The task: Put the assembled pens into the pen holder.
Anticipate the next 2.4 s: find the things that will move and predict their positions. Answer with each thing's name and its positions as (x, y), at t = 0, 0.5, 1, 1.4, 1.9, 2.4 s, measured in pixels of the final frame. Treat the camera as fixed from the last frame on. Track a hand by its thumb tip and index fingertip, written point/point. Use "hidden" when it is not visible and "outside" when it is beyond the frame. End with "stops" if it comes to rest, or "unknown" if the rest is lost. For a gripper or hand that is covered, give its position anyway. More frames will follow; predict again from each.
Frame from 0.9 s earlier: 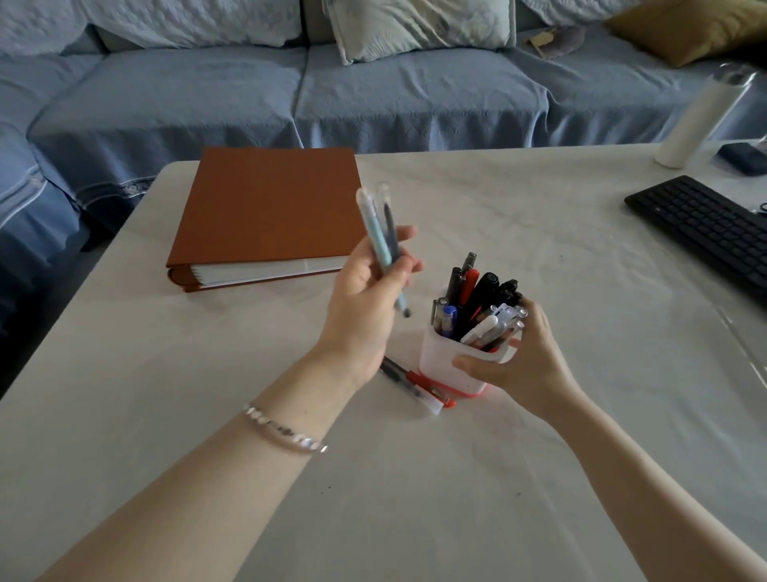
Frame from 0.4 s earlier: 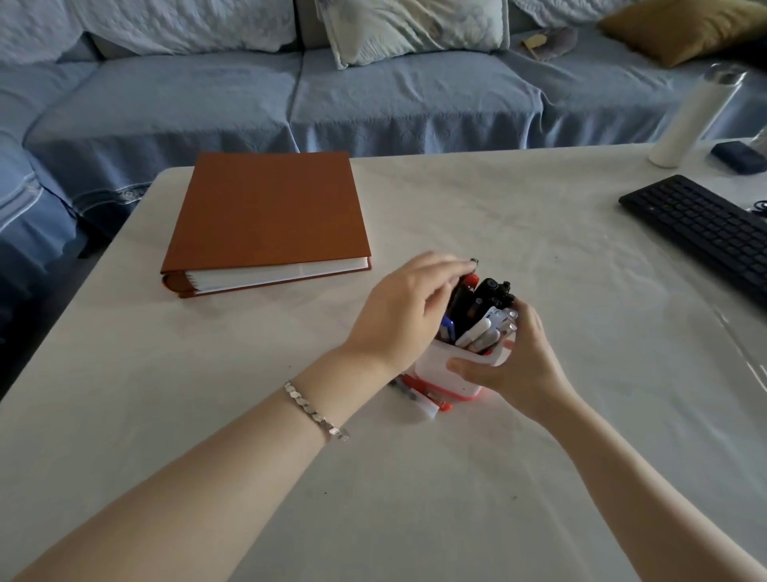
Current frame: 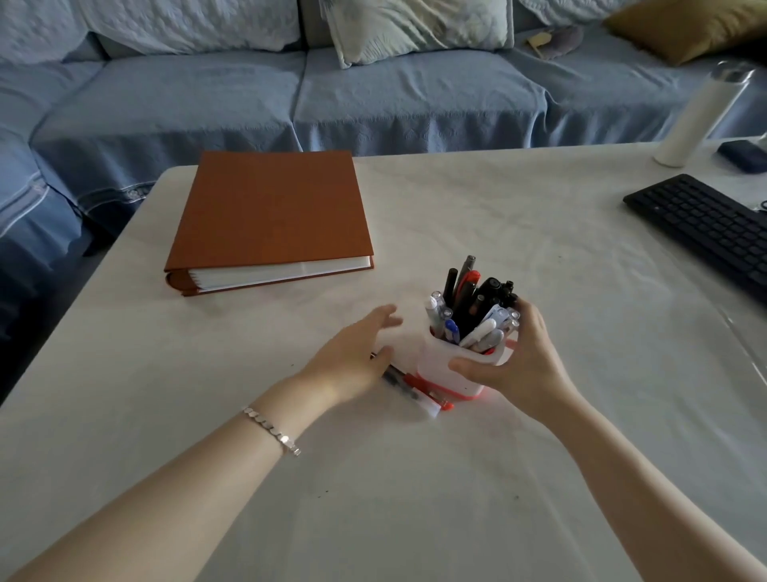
red and black pen bunch: (411, 385) (347, 382) (375, 231) (439, 282) (443, 304) hidden
translucent pen holder with pink base: (459, 365) (457, 364) (456, 364) (457, 364) (458, 363) (376, 298)
left hand: (394, 341)/(400, 295) (338, 383)/(341, 372) (398, 244)/(401, 221) (460, 269)/(470, 214) (433, 305)/(433, 278) (345, 268)/(358, 255)
right hand: (448, 364)/(488, 291) (450, 365)/(487, 294) (450, 365)/(489, 295) (449, 365)/(488, 293) (450, 364)/(495, 303) (362, 297)/(388, 249)

